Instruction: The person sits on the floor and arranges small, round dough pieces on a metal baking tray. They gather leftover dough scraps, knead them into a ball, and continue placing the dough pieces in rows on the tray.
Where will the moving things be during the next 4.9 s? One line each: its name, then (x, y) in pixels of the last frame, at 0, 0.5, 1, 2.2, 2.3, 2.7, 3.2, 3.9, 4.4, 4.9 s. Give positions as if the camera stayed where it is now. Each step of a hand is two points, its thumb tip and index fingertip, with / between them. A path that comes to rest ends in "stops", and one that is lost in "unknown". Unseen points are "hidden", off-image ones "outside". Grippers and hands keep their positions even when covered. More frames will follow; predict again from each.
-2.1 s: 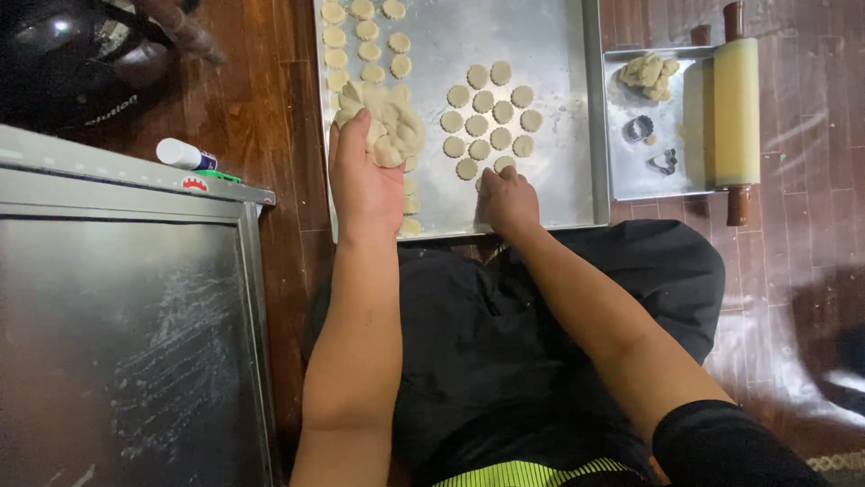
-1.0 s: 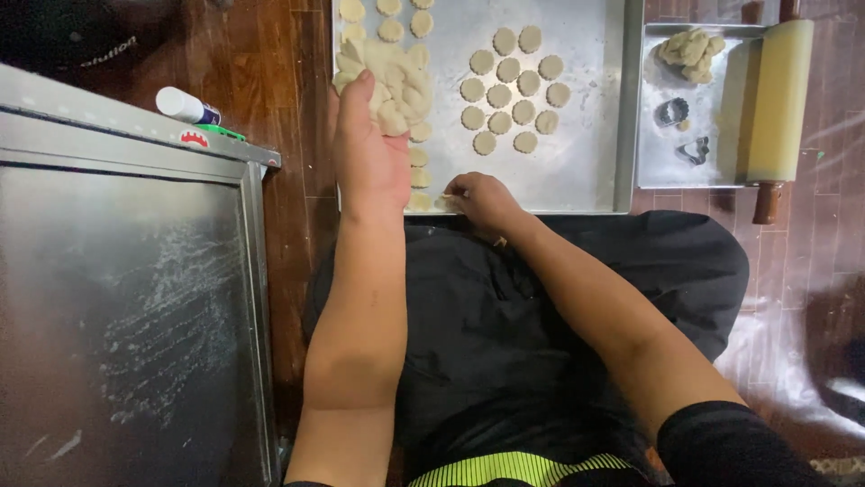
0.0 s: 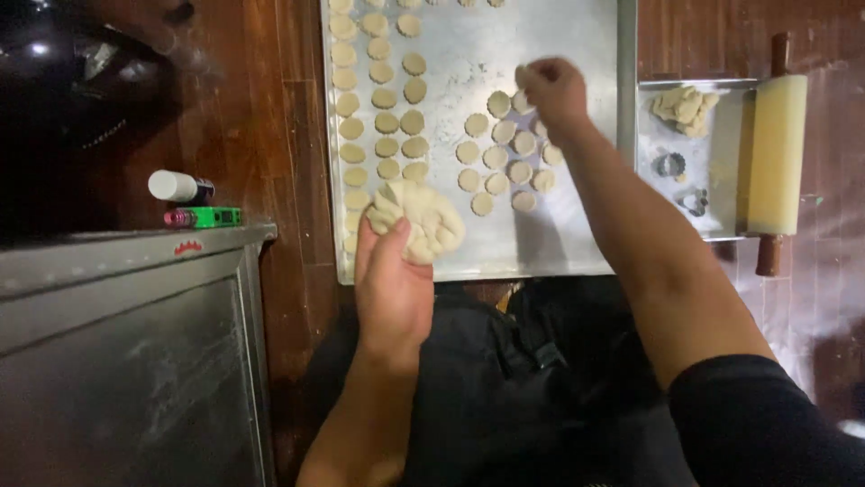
lump of dough scraps: (419, 219) (468, 225) (476, 245) (491, 229) (493, 224) (506, 235) (506, 230) (509, 222) (520, 228) (528, 245)
fluted dough round: (522, 76) outside outside stops
fluted dough round: (522, 101) (522, 101) (522, 101) (556, 19) (556, 0) outside stops
fluted dough round: (499, 104) (499, 104) (499, 104) (499, 104) (499, 104) (499, 104) (499, 104) (515, 93) (580, 17) outside
left hand: (402, 226)/(394, 186) (458, 228)/(454, 200) (466, 244)/(459, 220) (486, 229)/(482, 210) (487, 225)/(487, 207) (503, 235)/(502, 221) (505, 233)/(504, 218) (507, 224)/(504, 203) (524, 229)/(521, 220) (527, 246)/(525, 234)
right hand: (519, 74)/(526, 75) outside outside (561, 28)/(565, 21) (562, 6)/outside (551, 5)/outside (523, 38)/(527, 23) (515, 95)/(512, 86) (588, 21)/(593, 13) (579, 4)/outside

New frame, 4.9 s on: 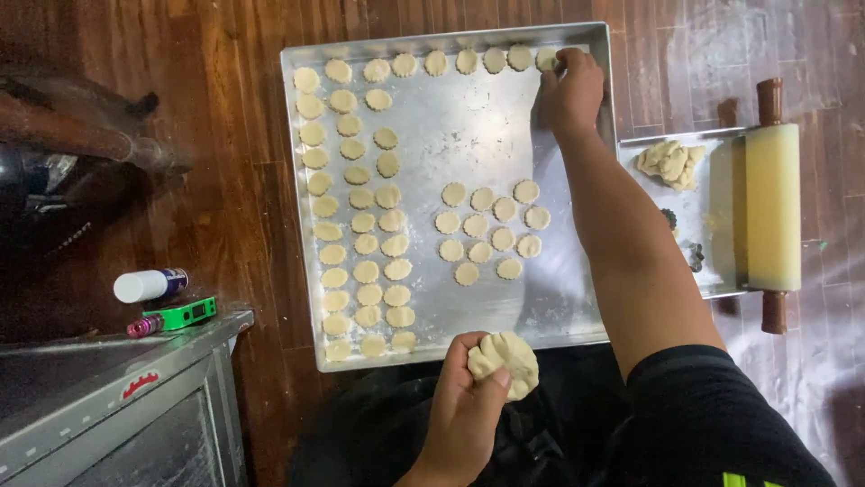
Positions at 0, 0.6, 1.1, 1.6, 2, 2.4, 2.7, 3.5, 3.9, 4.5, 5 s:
lump of dough scraps: (506, 364) (469, 355) (463, 348) (480, 350) (487, 346) (486, 343) (498, 355) (502, 352) (501, 353) (507, 351) (514, 357)
fluted dough round: (526, 192) (525, 192) (524, 191) (575, 77) (579, 53) stops
fluted dough round: (454, 193) (454, 193) (454, 193) (454, 193) (454, 193) (454, 193) (454, 193) (454, 193) (454, 193) (454, 196) (434, 141)
left hand: (503, 368)/(502, 347) (461, 361)/(457, 330) (457, 350)/(451, 319) (474, 355)/(473, 326) (481, 350)/(482, 327) (483, 348)/(484, 326) (495, 361)/(492, 335) (503, 364)/(498, 335) (504, 367)/(500, 337) (512, 367)/(505, 337) (519, 373)/(514, 346)
right hand: (552, 70)/(557, 59) (533, 192)/(523, 191) (532, 187)/(534, 178) (541, 133)/(560, 114) (536, 91)/(574, 65) (538, 102)/(558, 82) (470, 191)/(462, 179) (458, 198)/(451, 186) (477, 186)/(465, 163) (459, 200)/(458, 195) (436, 144)/(438, 135)

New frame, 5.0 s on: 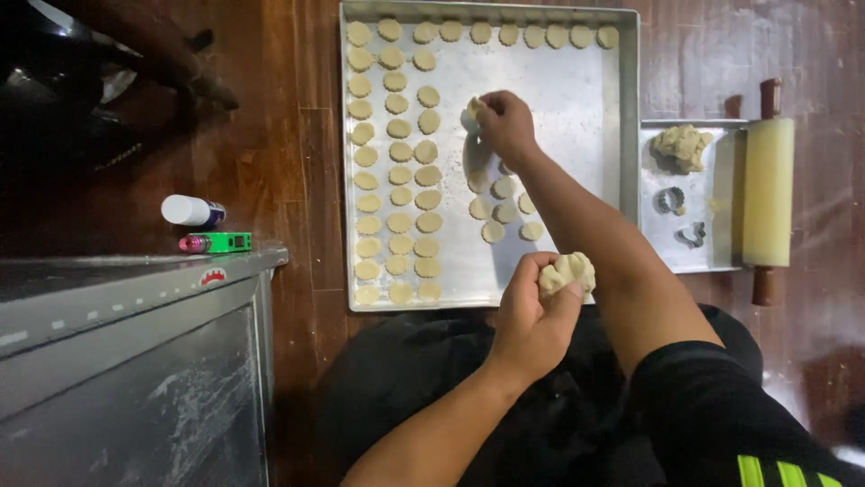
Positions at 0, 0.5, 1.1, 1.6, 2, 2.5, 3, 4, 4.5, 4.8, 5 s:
lump of dough scraps: (568, 276) (554, 290) (548, 290) (546, 294) (548, 295) (552, 296) (546, 291) (561, 282) (570, 281) (559, 273) (571, 283)
fluted dough round: (474, 108) (463, 91) (454, 67) (453, 66) stops
fluted dough round: (512, 166) (512, 166) (512, 166) (512, 166) (512, 166) (512, 166) hidden hidden (517, 134) (488, 61) (488, 61)
left hand: (574, 287)/(566, 268) (558, 297)/(552, 280) (550, 298)/(544, 279) (544, 302)/(541, 282) (546, 301)/(544, 283) (551, 303)/(548, 284) (545, 296)/(541, 279) (570, 293)/(558, 271) (576, 294)/(566, 274) (571, 283)/(563, 271) (575, 291)/(569, 278)
right hand: (479, 108)/(481, 102) (465, 108)/(465, 106) (456, 84)/(458, 83) (454, 74)/(455, 54) (452, 59)/(453, 57) (463, 52)/(458, 44) (420, 93)/(442, 48) (516, 179)/(505, 161) (525, 140)/(518, 128) (518, 65)/(523, 50) (499, 75)/(503, 58)

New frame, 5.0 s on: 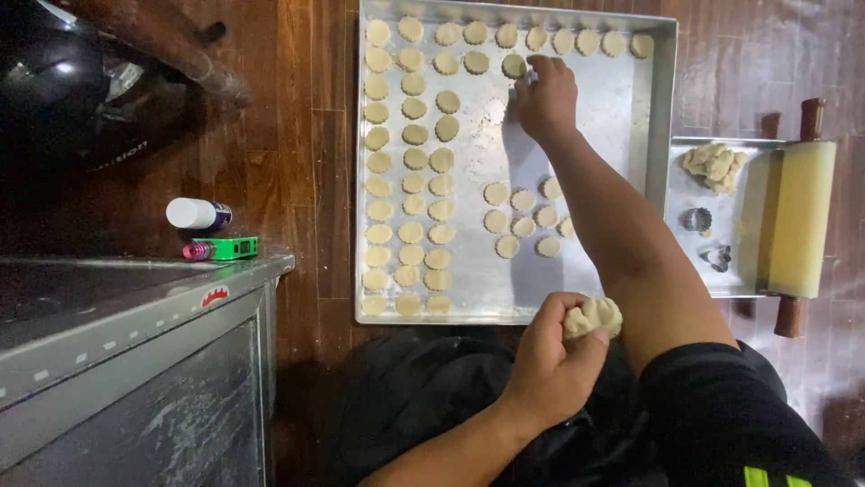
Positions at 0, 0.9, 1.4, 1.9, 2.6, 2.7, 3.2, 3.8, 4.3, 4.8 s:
lump of dough scraps: (593, 319) (575, 310) (573, 308) (578, 315) (588, 306) (580, 301) stops
fluted dough round: (496, 193) (496, 193) (496, 193) (508, 169) (524, 136) (535, 99) (533, 64) (535, 65) (529, 67) (530, 59)
left hand: (598, 330)/(591, 312) (581, 320)/(575, 300) (578, 319)/(571, 300) (589, 327)/(576, 305) (594, 320)/(583, 301) (593, 313)/(583, 297) (585, 311)/(579, 295) stops
right hand: (523, 81)/(527, 63) (504, 81)/(504, 57) (511, 96)/(524, 63) (491, 208)/(486, 191) (533, 136)/(539, 123) (543, 99)/(548, 91) (545, 59)/(541, 51) (543, 83)/(546, 75) (523, 91)/(520, 92) (526, 81)/(531, 67)

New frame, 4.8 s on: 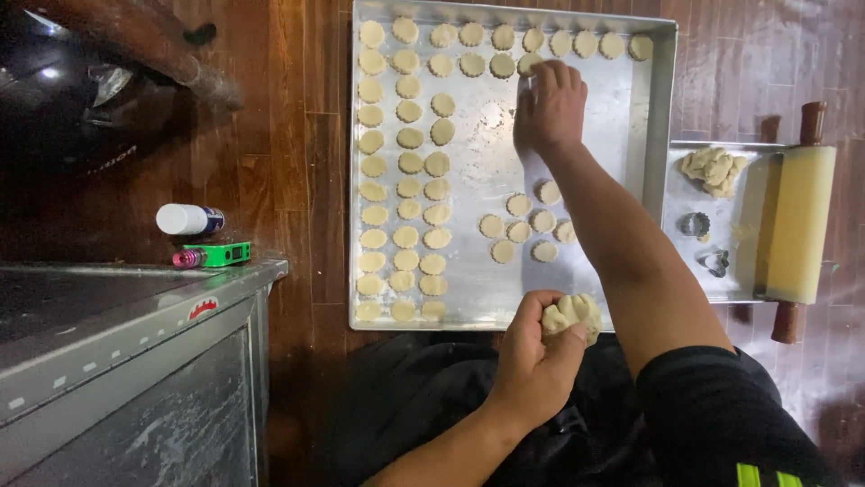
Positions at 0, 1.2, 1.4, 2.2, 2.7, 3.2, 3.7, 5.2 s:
fluted dough round: (549, 192) hidden hidden (569, 93) (563, 71) stops
fluted dough round: (578, 207) (578, 207) (578, 207) (578, 207) (578, 207) (578, 207) hidden (595, 78)
right hand: (525, 87)/(531, 72) (544, 203)/(535, 189) (552, 205)/(540, 193) (580, 87)/(582, 84) (574, 69)/(574, 64) (591, 92)/(589, 68) (585, 222)/(570, 203) (595, 92)/(605, 66)

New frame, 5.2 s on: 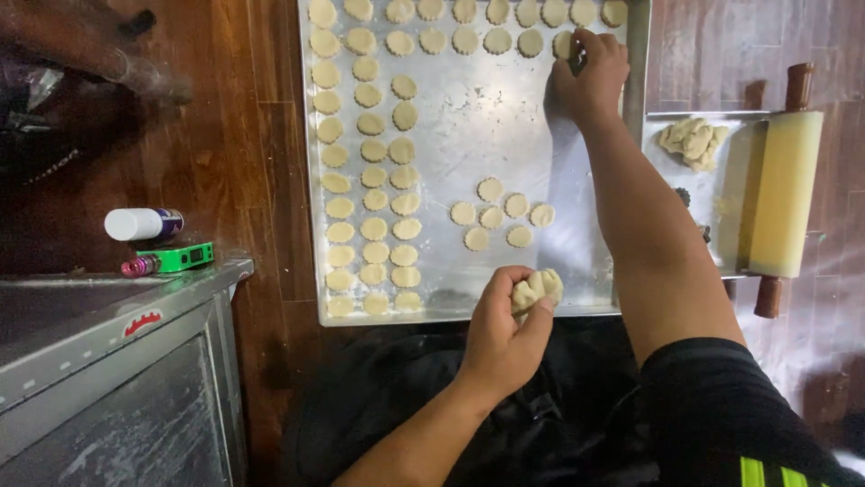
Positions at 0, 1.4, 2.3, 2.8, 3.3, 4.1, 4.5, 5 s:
lump of dough scraps: (538, 289) (550, 318) (553, 311) (553, 310) (557, 304) (559, 302) (558, 301) (578, 330)
fluted dough round: (491, 189) hidden (489, 207) (561, 109) (581, 51) (578, 37) (583, 38) (589, 39)
left hand: (545, 300)/(538, 286) (563, 335)/(552, 309) (562, 328)/(556, 301) (562, 323)/(556, 302) (569, 316)/(561, 299) (571, 312)/(562, 294) (570, 314)/(561, 297) (588, 348)/(575, 318)
right hand: (567, 61)/(576, 31) (491, 195)/(482, 181) (505, 196)/(502, 195) (567, 130)/(570, 127) (566, 91)/(577, 70) (550, 59)/(595, 18) (544, 60)/(588, 19) (545, 191)/(545, 173)

